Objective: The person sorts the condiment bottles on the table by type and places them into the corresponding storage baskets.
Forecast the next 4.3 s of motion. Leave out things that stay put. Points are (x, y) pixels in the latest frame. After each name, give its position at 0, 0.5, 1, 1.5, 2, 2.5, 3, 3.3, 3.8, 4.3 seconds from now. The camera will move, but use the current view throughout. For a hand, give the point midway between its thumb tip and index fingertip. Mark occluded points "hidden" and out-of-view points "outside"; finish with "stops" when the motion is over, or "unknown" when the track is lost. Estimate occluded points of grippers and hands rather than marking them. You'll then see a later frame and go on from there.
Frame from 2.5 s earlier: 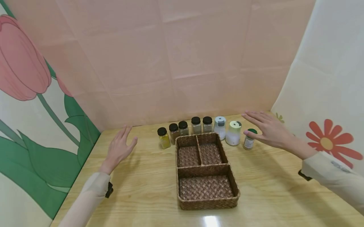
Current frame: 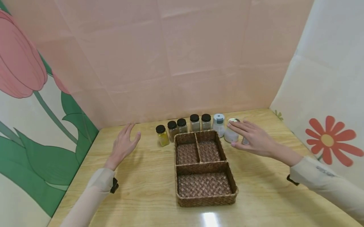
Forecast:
left hand: (147, 128) (148, 128) (149, 128) (152, 128) (153, 129) (156, 129) (158, 131) (159, 131) (165, 130) (169, 128)
right hand: (240, 135) (237, 139) (234, 142) (233, 147) (232, 151) stops

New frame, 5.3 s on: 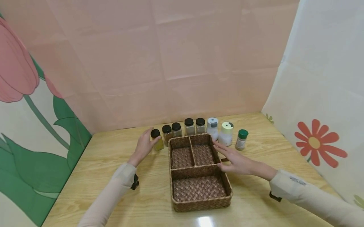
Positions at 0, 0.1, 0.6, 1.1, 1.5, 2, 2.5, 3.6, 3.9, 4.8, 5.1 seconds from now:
black-capped jar of yellow powder: (158, 140) (157, 140) (158, 140) (158, 140) (158, 141) (158, 140) (156, 137) (160, 132) (163, 131) (177, 137) (179, 140)
left hand: (167, 132) (167, 132) (166, 132) (166, 132) (167, 133) (167, 132) (165, 130) (169, 123) (171, 122) (187, 128) (189, 131)

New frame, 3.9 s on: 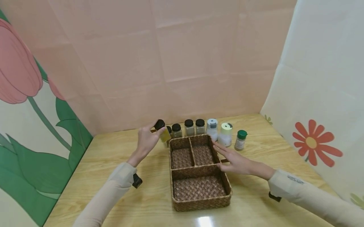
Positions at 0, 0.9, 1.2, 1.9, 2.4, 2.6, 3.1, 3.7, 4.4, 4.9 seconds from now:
black-capped jar of yellow powder: (163, 131) (177, 137) (179, 140) (181, 144) stops
left hand: (172, 123) (187, 129) (189, 131) (192, 135) (192, 137) (193, 138) (193, 138) (191, 133) (182, 132) (179, 130)

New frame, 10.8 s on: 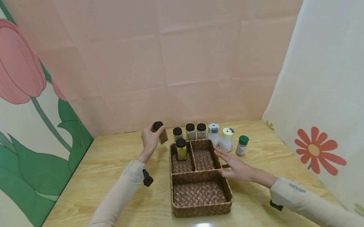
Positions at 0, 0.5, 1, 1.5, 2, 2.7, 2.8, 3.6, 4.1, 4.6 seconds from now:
black-capped jar of brown powder: (161, 132) (160, 133) (161, 132) (163, 133) (166, 136) (171, 140) (171, 140) (179, 146) (181, 149) (182, 152)
left hand: (173, 125) (172, 124) (173, 125) (174, 124) (177, 126) (183, 129) (184, 130) (190, 136) (193, 139) (194, 144)

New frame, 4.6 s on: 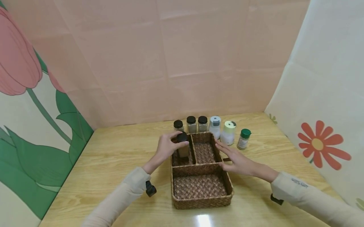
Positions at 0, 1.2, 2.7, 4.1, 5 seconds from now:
left hand: (195, 138) (195, 140) (195, 147) (193, 131) (190, 127)

